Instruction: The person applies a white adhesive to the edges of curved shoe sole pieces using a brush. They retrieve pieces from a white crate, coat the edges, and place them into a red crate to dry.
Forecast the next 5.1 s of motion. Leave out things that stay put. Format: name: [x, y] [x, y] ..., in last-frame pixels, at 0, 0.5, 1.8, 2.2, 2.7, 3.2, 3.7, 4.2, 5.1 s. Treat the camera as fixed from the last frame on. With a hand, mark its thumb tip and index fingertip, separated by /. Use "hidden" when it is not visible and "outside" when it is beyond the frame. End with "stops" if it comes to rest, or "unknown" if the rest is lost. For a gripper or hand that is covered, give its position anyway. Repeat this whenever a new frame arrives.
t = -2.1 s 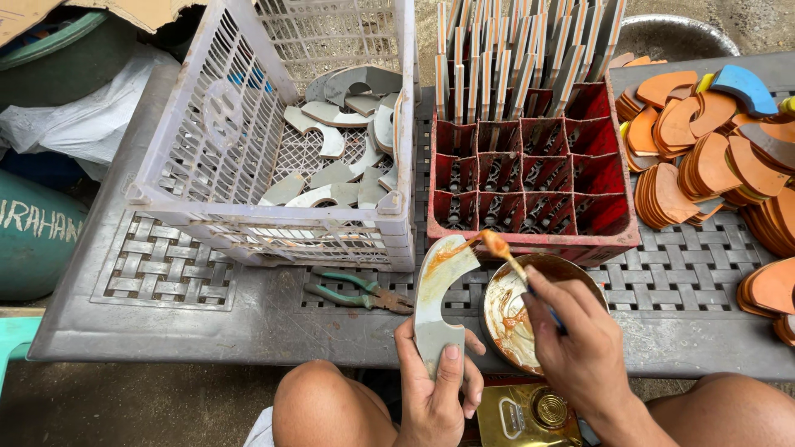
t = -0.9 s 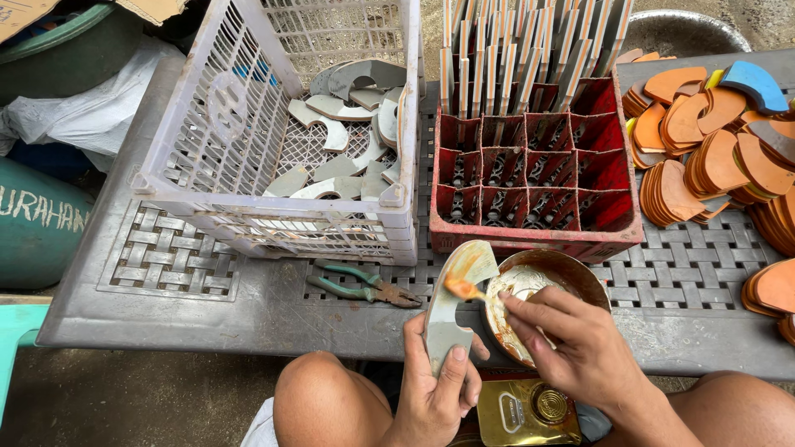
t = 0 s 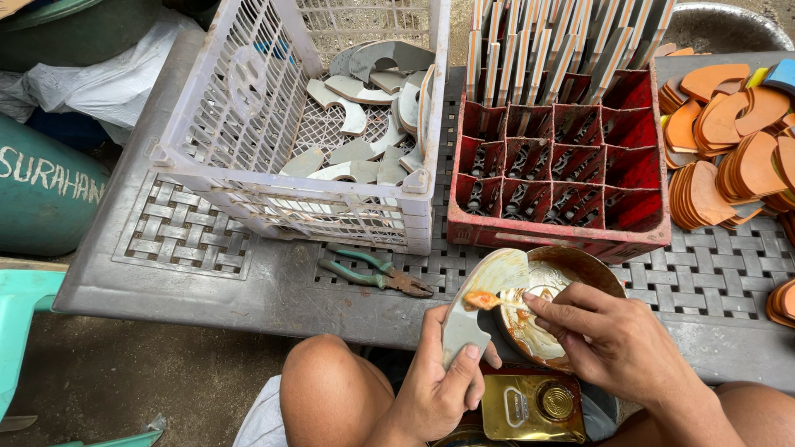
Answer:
glue-covered toothbrush: [517, 305] [507, 315] [508, 318] [488, 311] [515, 278] outside [539, 295] [586, 261] [584, 297]
curved gray sole piece: [466, 309] [474, 305] [456, 298] [455, 295] [453, 297] [493, 284] [499, 273] [509, 293] [510, 296]
left hand: [472, 343]/[472, 316] [475, 343]/[474, 314] [466, 333]/[461, 306] [465, 334]/[460, 307] [466, 337]/[458, 305] [460, 325]/[464, 279] [448, 308]/[466, 269] [447, 321]/[475, 288] [443, 320]/[474, 289]
right hand: [560, 337]/[525, 300] [564, 343]/[522, 301] [550, 347]/[523, 309] [514, 333]/[502, 302] [534, 310]/[526, 277] [738, 246]/[762, 225] [585, 314]/[553, 275] [622, 293]/[601, 258] [638, 314]/[605, 276]

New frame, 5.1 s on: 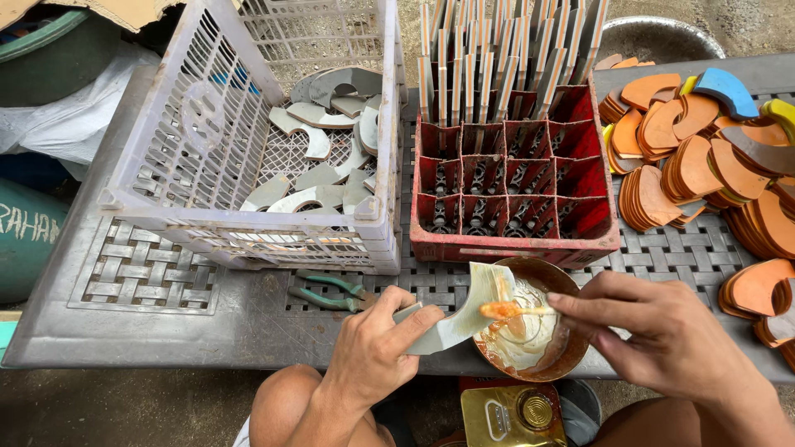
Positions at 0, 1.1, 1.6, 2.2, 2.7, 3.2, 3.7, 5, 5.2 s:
glue-covered toothbrush: [542, 310] [549, 280] [489, 321] [503, 293] [496, 324] [489, 311] [482, 326] [658, 183] [723, 183]
curved gray sole piece: [473, 315] [463, 307] [454, 293] [453, 291] [455, 290] [451, 290] [454, 292] [425, 309] [421, 257]
left hand: [411, 345]/[437, 311] [405, 338]/[429, 306] [404, 335]/[413, 293] [401, 329]/[410, 292] [399, 329]/[409, 292] [401, 330]/[410, 293] [400, 333]/[412, 298] [407, 351]/[401, 295] [413, 318]/[391, 225]
right hand: [592, 322]/[558, 289] [583, 298]/[566, 270] [522, 337]/[502, 305] [523, 323]/[501, 291] [535, 342]/[504, 312] [523, 338]/[503, 309] [530, 349]/[503, 319] [657, 212]/[668, 184] [719, 205]/[735, 181]

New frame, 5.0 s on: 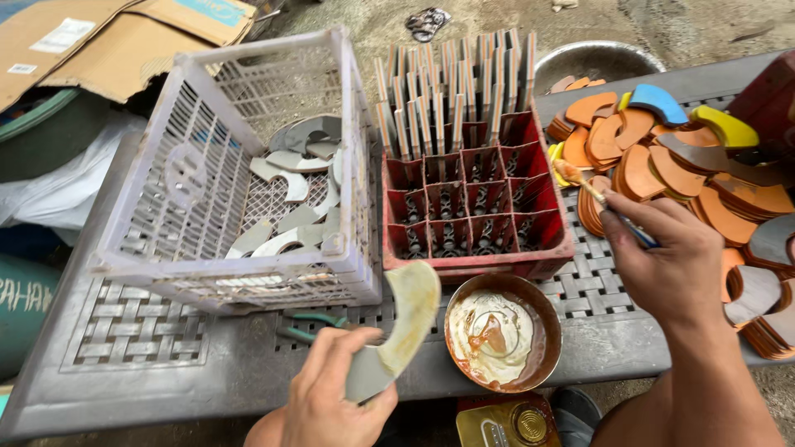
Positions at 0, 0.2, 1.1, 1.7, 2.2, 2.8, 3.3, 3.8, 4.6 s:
glue-covered toothbrush: [601, 199] [658, 194] [639, 206] [630, 214] [627, 214] [619, 245] [613, 255] [612, 245] [577, 251]
curved gray sole piece: [405, 333] [401, 281] [477, 97] [474, 125] [471, 130] [457, 126] stops
curved gray sole piece: [280, 241] [280, 241] [280, 241] [280, 241] [280, 241] [280, 241] [294, 232] [131, 314] [414, 337]
left hand: [387, 375]/[376, 322] [383, 343]/[358, 258] [469, 86]/[466, 57] [465, 122]/[464, 98] [458, 124]/[462, 104] [288, 147]/[273, 136] [280, 260]/[270, 247] [181, 308]/[174, 272] [406, 379]/[392, 345]
right hand: [604, 225]/[610, 199] [657, 214]/[669, 191] [650, 228]/[651, 207] [640, 233]/[640, 213] [633, 232]/[633, 212] [621, 257]/[621, 243] [619, 266]/[619, 254] [622, 264]/[619, 244] [592, 272]/[590, 246]

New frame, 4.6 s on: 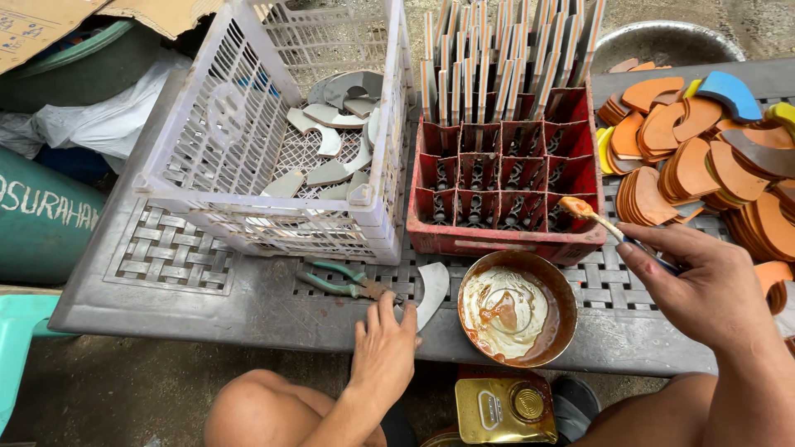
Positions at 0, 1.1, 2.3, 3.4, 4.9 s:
glue-covered toothbrush: [615, 231] [532, 329] [556, 326] [492, 279] [473, 312]
curved gray sole piece: [430, 296] [470, 400] [475, 402] [420, 299] [420, 325]
left hand: [416, 334]/[407, 301] [479, 435]/[482, 404] [481, 433]/[482, 405] [436, 333]/[442, 325] [428, 354]/[434, 351]
right hand: [627, 254]/[630, 228] [557, 336]/[547, 330] [592, 332]/[582, 332] [510, 312]/[501, 283] [512, 342]/[482, 311]

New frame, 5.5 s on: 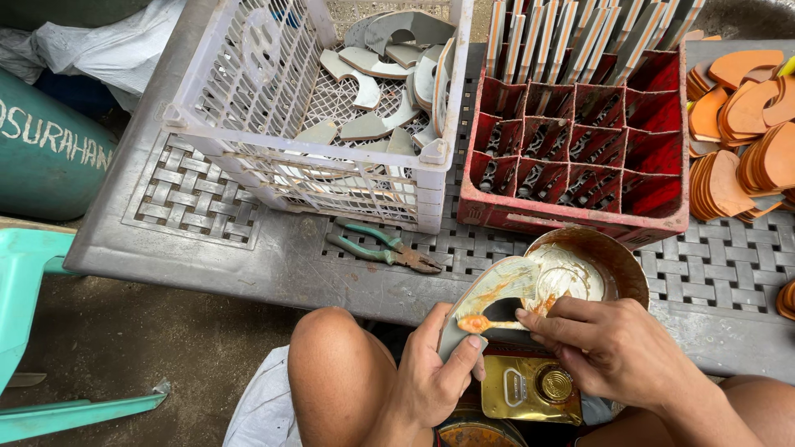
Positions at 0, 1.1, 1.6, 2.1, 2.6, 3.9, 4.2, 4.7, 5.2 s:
glue-covered toothbrush: [512, 325] [482, 302] [503, 272] [658, 274] [528, 301] [580, 294] [593, 281] [544, 315] [569, 267]
curved gray sole piece: [470, 305] [454, 282] [449, 285] [492, 291] [500, 277] [511, 311] [510, 306] [498, 286] [494, 287]
left hand: [478, 336]/[480, 329] [467, 321]/[469, 310] [466, 324]/[467, 318] [449, 331]/[457, 288] [447, 310]/[461, 271] [440, 321]/[470, 297] [437, 323]/[467, 295] [436, 316]/[458, 281] [435, 318]/[455, 281]
right hand: [572, 351]/[528, 311] [514, 342]/[494, 298] [526, 319]/[515, 270] [657, 293]/[656, 255] [575, 329]/[539, 285] [623, 310]/[602, 274] [632, 302]/[622, 266] [591, 332]/[562, 291] [587, 301]/[577, 269]

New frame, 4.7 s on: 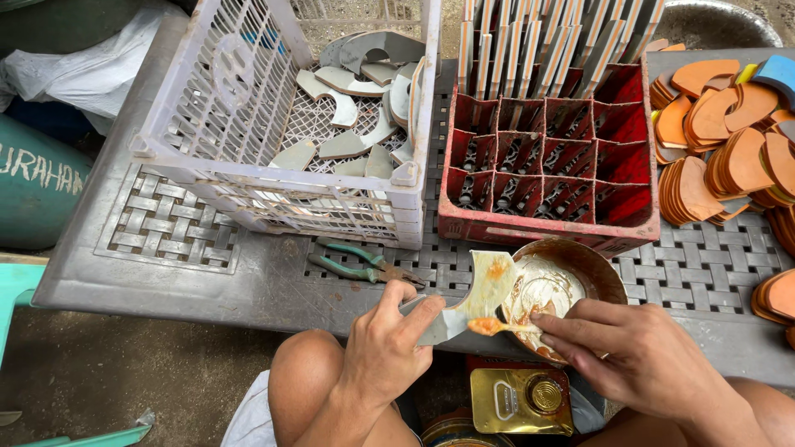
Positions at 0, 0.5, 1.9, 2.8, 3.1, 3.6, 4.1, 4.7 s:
glue-covered toothbrush: [524, 329] [546, 280] [494, 322] [498, 337] [489, 328] [506, 338] [536, 280] [536, 301]
curved gray sole piece: [479, 302] [475, 303] [469, 286] [469, 293] [468, 291] [460, 286] [465, 290] [478, 307]
left hand: [419, 334]/[439, 299] [418, 337]/[436, 299] [419, 325]/[430, 288] [418, 328]/[429, 289] [417, 323]/[429, 288] [414, 325]/[423, 285] [415, 323]/[424, 292] [413, 335]/[433, 301]
right hand: [571, 344]/[540, 305] [565, 313]/[554, 281] [521, 346]/[506, 313] [523, 352]/[505, 323] [519, 352]/[500, 323] [529, 351]/[509, 322] [545, 308]/[541, 282] [568, 307]/[558, 281]

